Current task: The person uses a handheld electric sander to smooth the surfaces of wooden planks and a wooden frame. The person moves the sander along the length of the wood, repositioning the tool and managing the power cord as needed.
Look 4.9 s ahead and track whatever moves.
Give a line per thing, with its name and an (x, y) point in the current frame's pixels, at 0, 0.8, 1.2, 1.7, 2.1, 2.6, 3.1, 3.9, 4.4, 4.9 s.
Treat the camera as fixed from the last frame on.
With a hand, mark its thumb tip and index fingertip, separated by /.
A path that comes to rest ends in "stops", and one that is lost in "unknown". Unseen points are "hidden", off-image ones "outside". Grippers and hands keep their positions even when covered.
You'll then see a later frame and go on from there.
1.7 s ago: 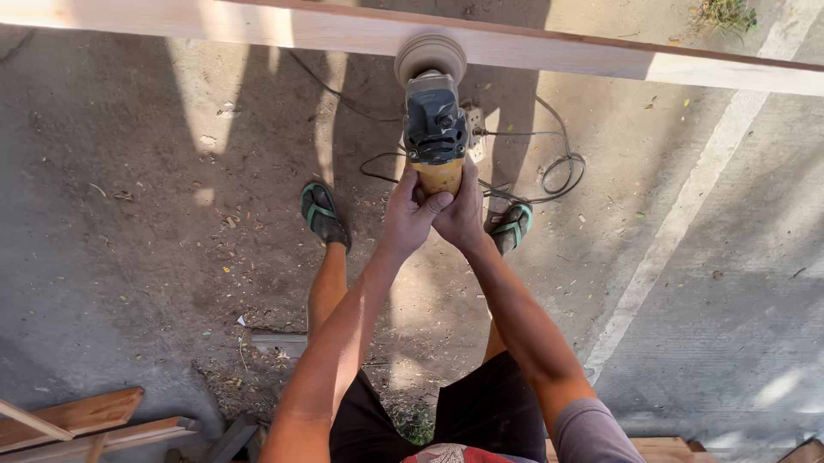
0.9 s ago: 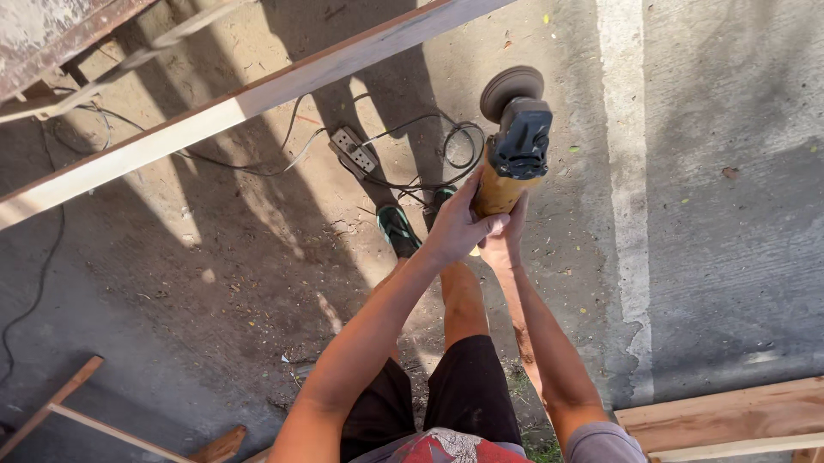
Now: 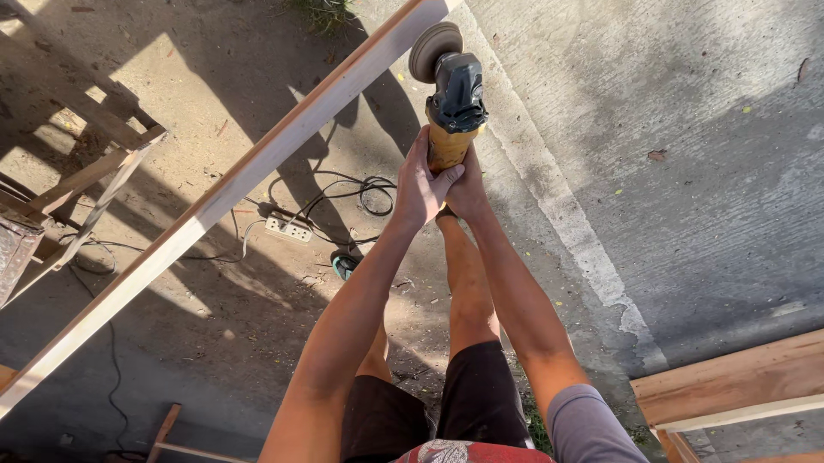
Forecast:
yellow and black electric sander: (453, 100) (392, 138) (250, 263) (262, 333) (506, 242) outside outside outside outside outside
left hand: (462, 169)/(429, 126) (401, 199)/(365, 165) (276, 301)/(251, 278) (305, 368)/(286, 342) (514, 333)/(486, 269) outside outside outside outside outside
right hand: (428, 172)/(449, 134) (382, 199)/(392, 162) (272, 303)/(268, 272) (289, 378)/(288, 340) (463, 315)/(502, 263) (742, 209)/outside outside (620, 32)/outside (623, 14)/outside outside

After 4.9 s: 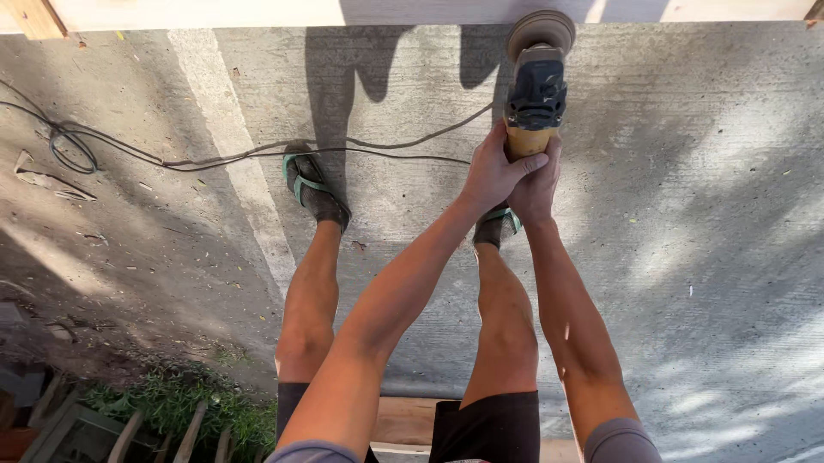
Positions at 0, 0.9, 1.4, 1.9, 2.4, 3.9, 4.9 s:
yellow and black electric sander: (534, 94) (725, 100) (690, 86) (462, 110) (38, 207) hidden outside
black sander power cord: (373, 152) (346, 146) (311, 147) (155, 209) outside outside outside
left hand: (543, 156)/(517, 112) (282, 210)/(275, 204) (250, 201)/(240, 197) (54, 350)/(53, 338) outside outside outside
right hand: (502, 149)/(532, 128) (707, 107)/(672, 86) (681, 76)/(656, 61) (427, 109)/(414, 88) outside/(5, 206) unknown

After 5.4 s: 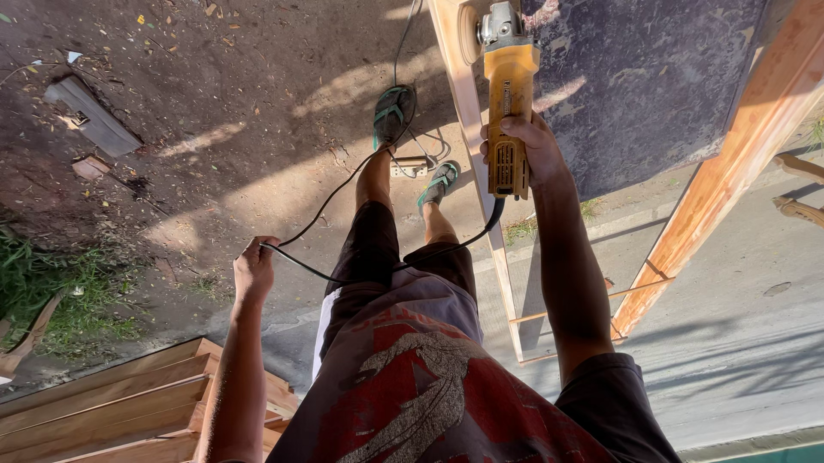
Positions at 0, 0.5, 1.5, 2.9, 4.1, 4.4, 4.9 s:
yellow and black electric sander: (510, 94) (515, 127) (523, 264) (528, 345) (521, 337) (533, 370) (534, 364)
black sander power cord: (328, 279) (333, 280) (405, 351) (451, 372) (438, 358) (433, 367) (435, 378)
left hand: (271, 242)/(273, 241) (276, 244)/(277, 245) (371, 324)/(369, 321) (440, 381)/(432, 377) (425, 398)/(417, 396) (412, 393)/(402, 395) (414, 401)/(404, 403)
right hand: (505, 123)/(494, 113) (508, 154)/(497, 146) (519, 280)/(513, 268) (522, 355)/(519, 349) (516, 350)/(512, 341) (525, 379)/(523, 372) (528, 369)/(525, 366)

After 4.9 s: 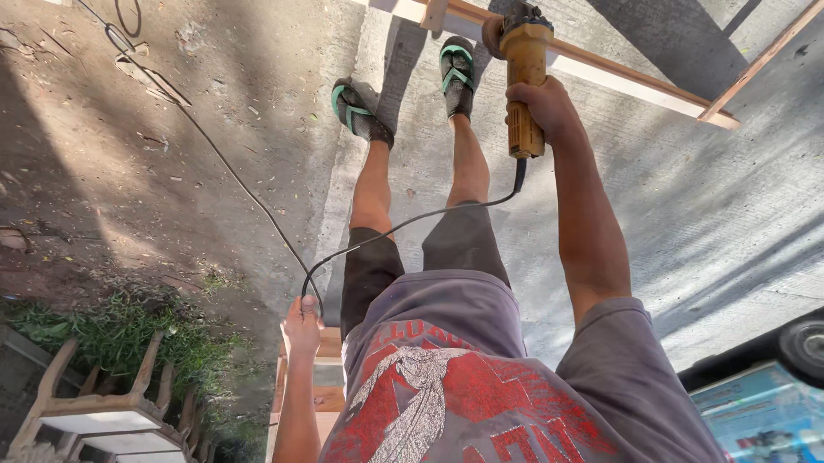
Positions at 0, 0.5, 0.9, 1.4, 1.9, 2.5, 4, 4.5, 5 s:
yellow and black electric sander: (524, 67) (502, 36) (521, 54) (643, 98) (701, 122) (686, 117) (778, 143) (772, 189) (667, 296)
black sander power cord: (367, 242) (413, 239) (437, 238) (518, 221) (586, 225) (561, 224) (633, 191) (575, 256) (478, 343)
left hand: (309, 297)/(315, 306) (391, 303)/(396, 310) (414, 303)/(418, 311) (487, 277)/(482, 284) (561, 262)/(544, 271) (548, 266)/(531, 274) (584, 208)/(573, 206) (527, 286)/(517, 284) (425, 369)/(422, 366)
right hand: (511, 90)/(512, 92) (498, 57)/(497, 56) (515, 74)/(516, 75) (633, 111)/(632, 114) (693, 130)/(692, 134) (685, 134)/(674, 132) (759, 146)/(755, 152) (757, 199)/(743, 199) (661, 309)/(640, 285)

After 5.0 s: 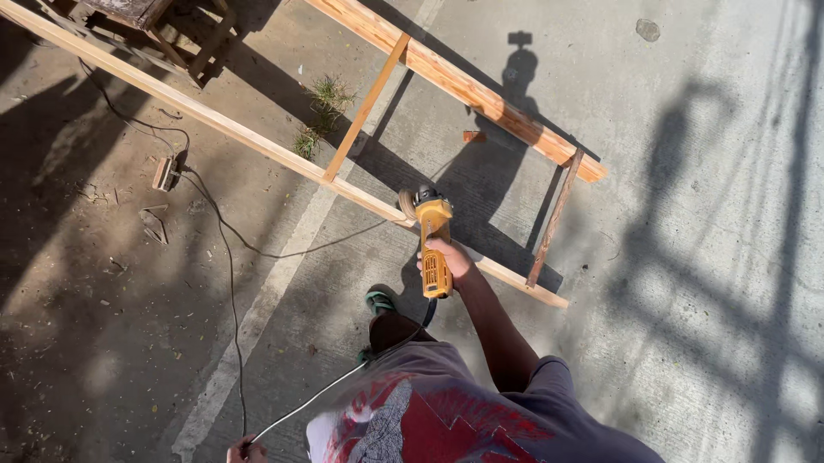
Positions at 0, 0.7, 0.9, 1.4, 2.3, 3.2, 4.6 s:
yellow and black electric sander: (434, 237) (224, 158) (128, 123) outside outside outside outside
black sander power cord: (322, 391) (120, 331) (39, 301) outside outside outside outside
left hand: (249, 407)/(248, 405) (4, 391)/outside outside outside outside outside outside
right hand: (428, 238)/(422, 240) (218, 158)/(222, 167) (116, 118)/(128, 122) outside outside outside outside

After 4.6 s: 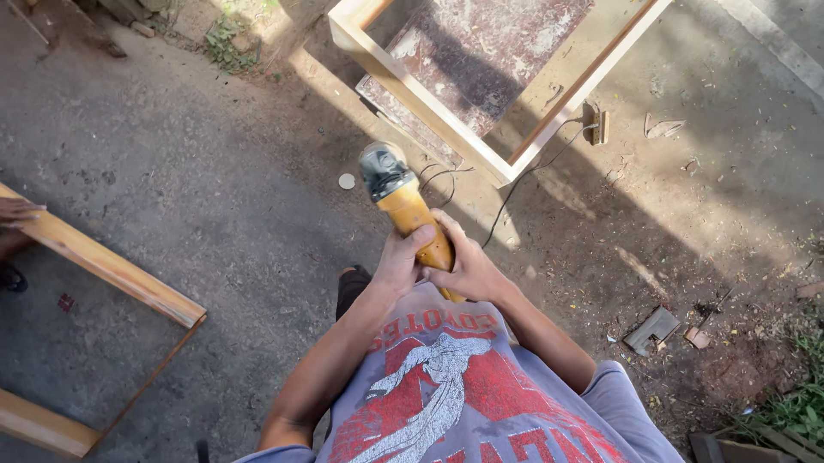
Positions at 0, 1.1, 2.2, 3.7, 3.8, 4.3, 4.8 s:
yellow and black electric sander: (407, 208) (197, 324) (52, 369) (170, 300) (198, 292) (333, 238) (317, 237)
black sander power cord: (444, 186) (556, 241) (499, 325) (271, 262) stops
beige power strip with cable: (596, 123) (596, 123) (596, 123) (596, 123) (596, 123) (596, 123) (556, 256)
left hand: (428, 230)/(431, 214) (115, 304)/(127, 293) (83, 384)/(105, 352) (198, 309)/(189, 288) (222, 302)/(211, 283) (348, 250)/(338, 240) (353, 211)/(341, 201)
right hand: (425, 271)/(433, 207) (737, 182)/(728, 182) outside (460, 329)/(472, 323) (463, 324)/(476, 318) (499, 260)/(508, 255) (512, 252)/(534, 251)

